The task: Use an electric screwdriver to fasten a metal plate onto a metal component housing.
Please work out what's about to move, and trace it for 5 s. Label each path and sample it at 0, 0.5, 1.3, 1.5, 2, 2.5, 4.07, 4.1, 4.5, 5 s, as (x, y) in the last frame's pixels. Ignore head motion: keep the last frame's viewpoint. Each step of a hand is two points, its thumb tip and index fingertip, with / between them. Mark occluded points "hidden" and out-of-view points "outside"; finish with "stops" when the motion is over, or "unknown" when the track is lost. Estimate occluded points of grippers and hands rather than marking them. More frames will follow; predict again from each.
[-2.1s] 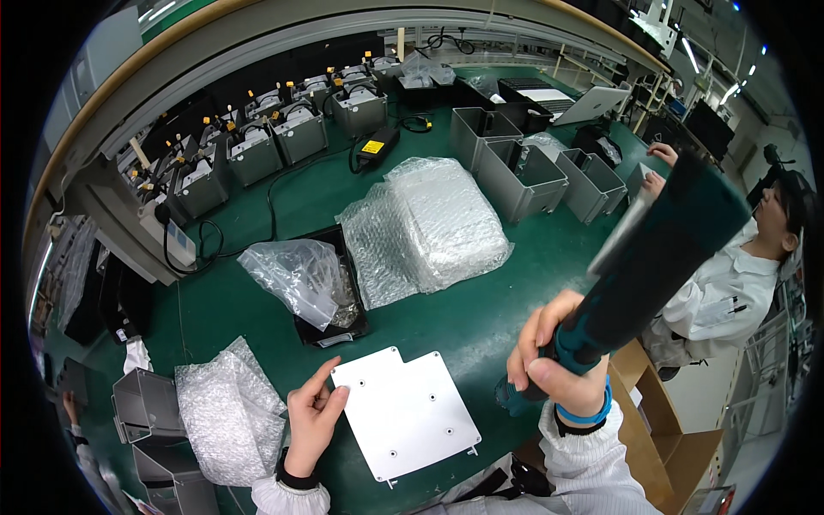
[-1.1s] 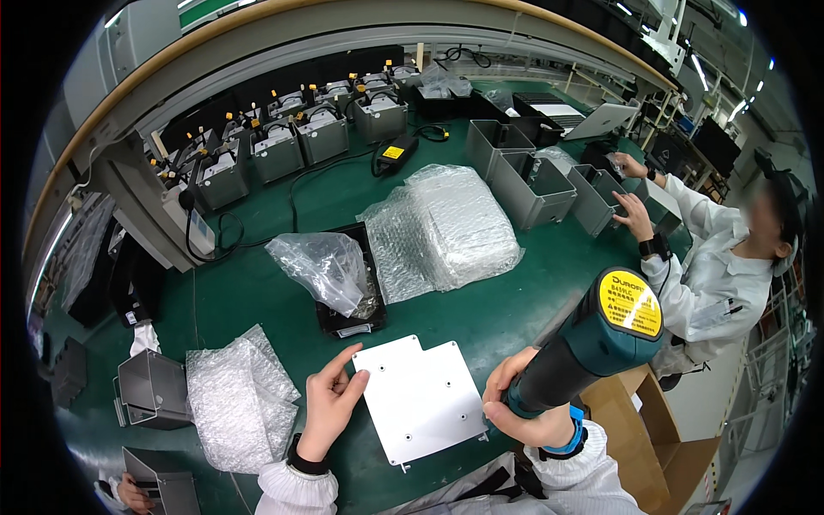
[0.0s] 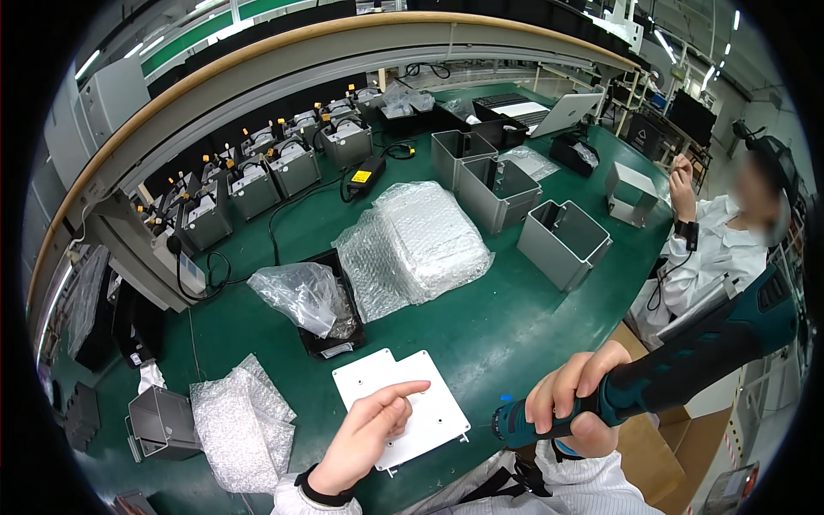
teal electric screwdriver: (657, 380) (632, 400) (598, 377) (595, 375) (592, 377) (612, 363) (481, 344) stops
left hand: (405, 402)/(427, 390) (453, 450)/(434, 444) (440, 451)/(465, 427) (440, 451)/(462, 427) (442, 451)/(464, 423) (455, 448)/(461, 419) outside (500, 509)/outside (490, 450)/(505, 452) (495, 459)/(502, 460)
right hand: (569, 421)/(591, 381) (552, 455)/(566, 406) (478, 437)/(490, 410) (474, 434)/(486, 408) (476, 435)/(488, 409) (494, 427)/(515, 393) (481, 447)/(478, 440) (483, 446)/(479, 440) (490, 455)/(481, 443) (505, 484)/(497, 477)

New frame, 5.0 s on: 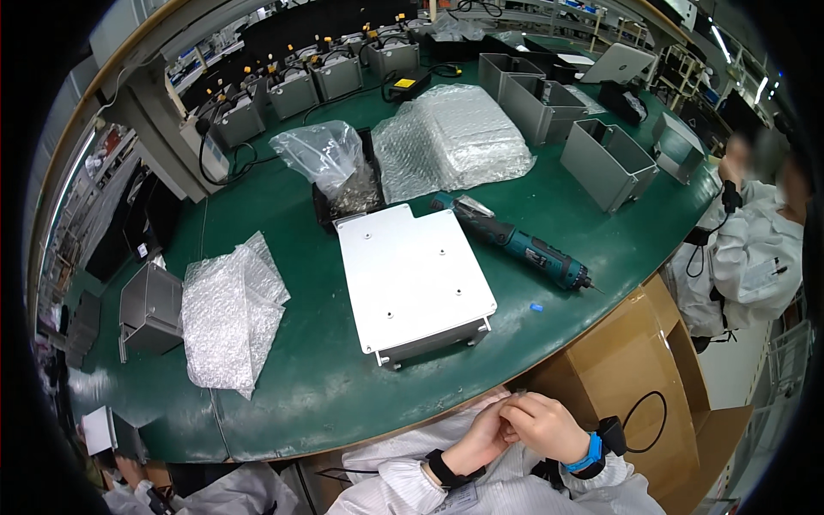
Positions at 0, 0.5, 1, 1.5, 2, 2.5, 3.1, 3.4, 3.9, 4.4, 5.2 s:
teal electric screwdriver: (512, 239) (512, 239) (512, 239) (512, 239) (512, 239) (512, 239) (512, 239) (512, 239) (512, 239) (503, 242) (461, 189)
left hand: (506, 399)/(515, 400) (548, 488)/(551, 480) (538, 473)/(540, 467) (501, 413)/(504, 410) (499, 393)/(501, 394) (500, 395)/(500, 398) (462, 395)/(453, 410) (470, 408)/(479, 411) (274, 406)/(298, 424) (185, 148)/(195, 146) (346, 241)/(345, 245)
right hand: (515, 428)/(508, 416) (454, 461)/(462, 458) (453, 500)/(427, 470) (437, 476)/(415, 467) (439, 456)/(431, 447) (435, 468)/(432, 460) (458, 484)/(442, 481) (480, 479)/(468, 472) (566, 321)/(556, 288) (498, 266)/(508, 237) (461, 246)/(452, 211)

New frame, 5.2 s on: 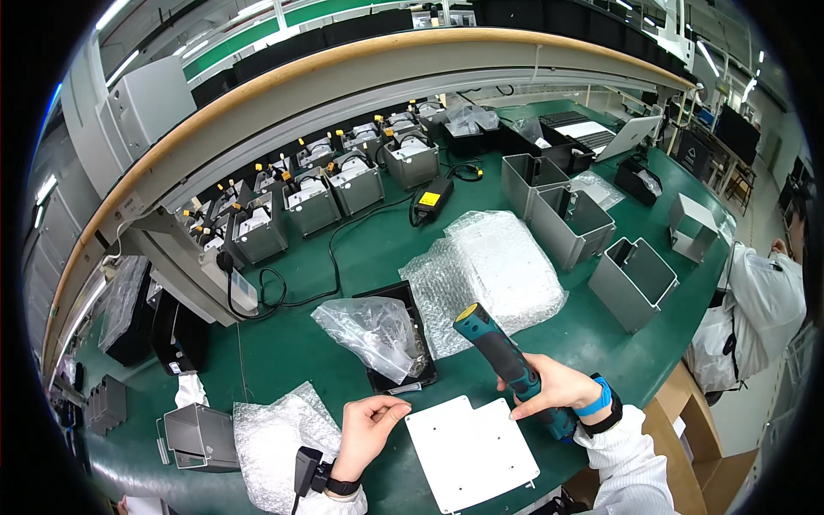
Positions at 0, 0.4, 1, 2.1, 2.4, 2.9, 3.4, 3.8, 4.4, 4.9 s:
teal electric screwdriver: (512, 368) (507, 372) (505, 372) (695, 383) (548, 380) (557, 376) (565, 366) stops
left hand: (406, 407)/(404, 407) (406, 414)/(404, 415) (407, 415)/(402, 415) (521, 478)/(507, 472) (451, 474)/(441, 469) (400, 459)/(393, 466) (413, 455)/(405, 464) (411, 455)/(405, 464) (410, 457)/(406, 467) (416, 461)/(411, 469)
right hand: (513, 419)/(503, 382) (511, 422)/(498, 390) (512, 421)/(498, 389) (627, 441)/(652, 395) (550, 407)/(562, 372) (547, 393)/(553, 364) (525, 497)/(498, 414) (534, 478)/(494, 399) (532, 480)/(501, 404) (532, 481)/(505, 403)

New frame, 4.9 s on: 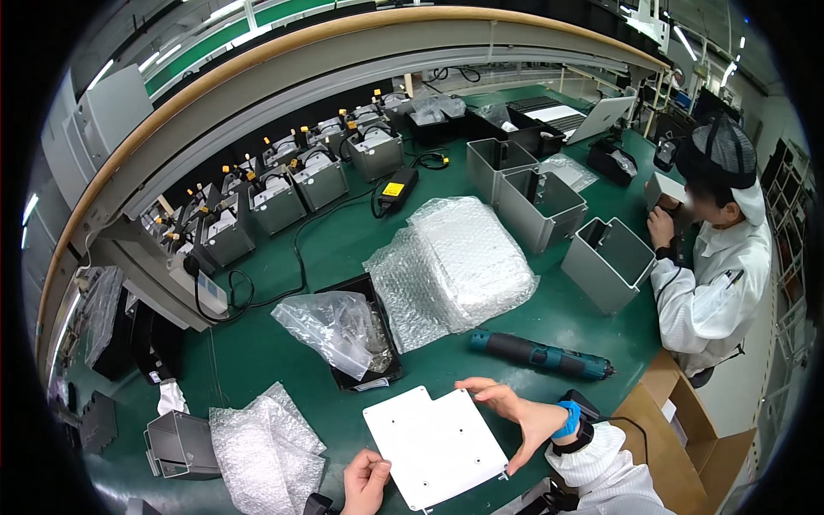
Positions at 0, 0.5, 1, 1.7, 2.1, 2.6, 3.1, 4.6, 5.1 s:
teal electric screwdriver: (541, 355) (541, 355) (541, 355) (541, 355) (541, 355) (541, 355) (567, 324) (707, 396) (703, 412)
left hand: (388, 459)/(384, 468) (393, 465)/(390, 472) (396, 468)/(394, 475) (391, 470)/(387, 479) (383, 470)/(379, 476) (333, 457)/(326, 459) (491, 471)/(487, 458) (504, 460)/(482, 456) (507, 471)/(491, 463)
right hand: (510, 477)/(473, 397) (513, 477)/(479, 401) (517, 477)/(486, 396) (511, 475)/(481, 390) (512, 477)/(473, 394) (520, 394)/(532, 324) (566, 361)/(578, 336) (601, 474)/(644, 418) (578, 498)/(625, 447)

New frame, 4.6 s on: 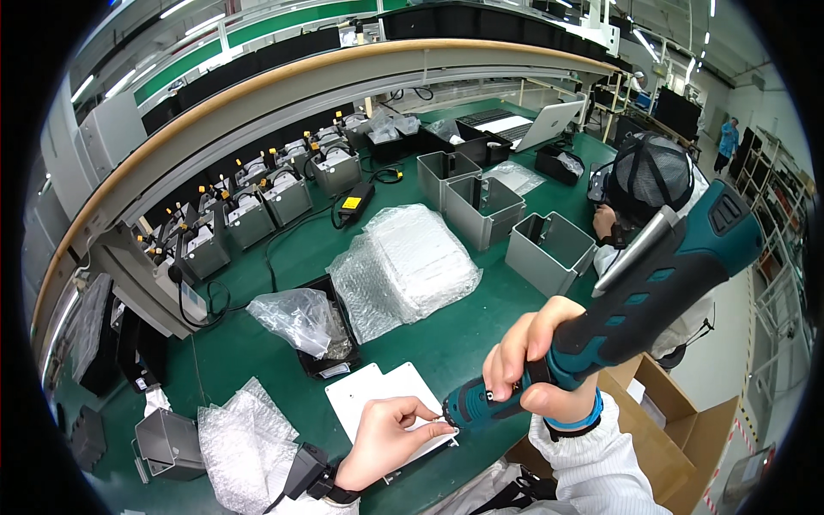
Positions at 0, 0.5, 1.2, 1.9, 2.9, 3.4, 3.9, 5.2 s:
teal electric screwdriver: (605, 328) (604, 344) (585, 339) (535, 352) (534, 356) (531, 356) (570, 365) (329, 290)
left hand: (451, 425)/(432, 422) (456, 436)/(440, 429) (453, 441)/(445, 434) (441, 442)/(439, 430) (440, 441)/(443, 426) (441, 439)/(443, 422) (366, 427)/(389, 416) (299, 367)/(310, 366)
right hand: (508, 403)/(537, 347) (492, 428)/(524, 375) (462, 434)/(483, 390) (444, 440)/(448, 403) (435, 446)/(445, 413) (436, 446)/(444, 414) (457, 436)/(487, 384) (286, 365)/(292, 343)

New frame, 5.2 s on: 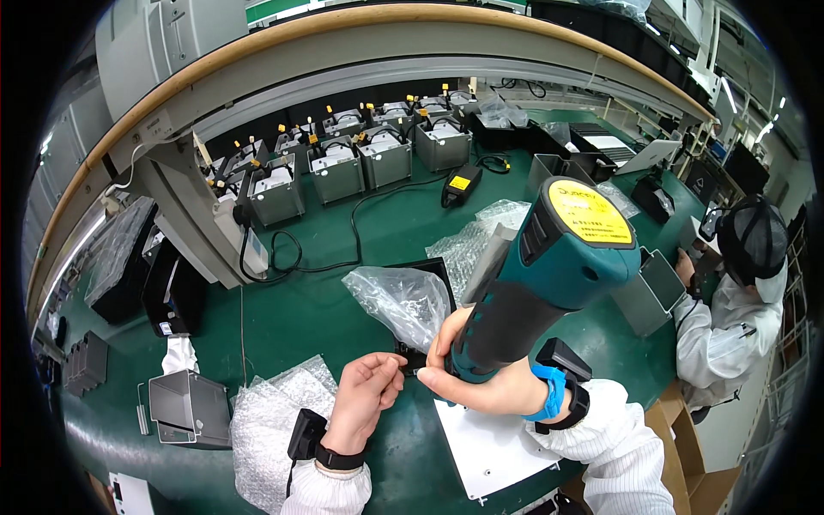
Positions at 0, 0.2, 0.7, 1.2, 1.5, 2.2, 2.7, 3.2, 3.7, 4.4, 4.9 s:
teal electric screwdriver: (521, 296) (529, 297) (521, 328) (571, 293) (568, 286) (561, 292) (560, 296) (527, 288) (510, 285) (634, 339) (673, 433)
left hand: (393, 361)/(404, 360) (401, 366)/(416, 362) (401, 371)/(414, 361) (429, 381)/(426, 374) (439, 395)/(425, 384) (439, 400)/(423, 388) (438, 399)/(426, 387) (429, 395)/(431, 387) (409, 375)/(422, 366) (436, 394)/(439, 378) (482, 476)/(476, 463)
right hand: (423, 376)/(444, 351) (425, 377)/(444, 355) (417, 388)/(436, 368) (441, 358)/(466, 331) (434, 362)/(459, 332) (427, 375)/(452, 348) (424, 380)/(446, 355) (417, 379)/(436, 353) (408, 385)/(426, 359) (494, 399)/(539, 350) (539, 503)/(582, 459)

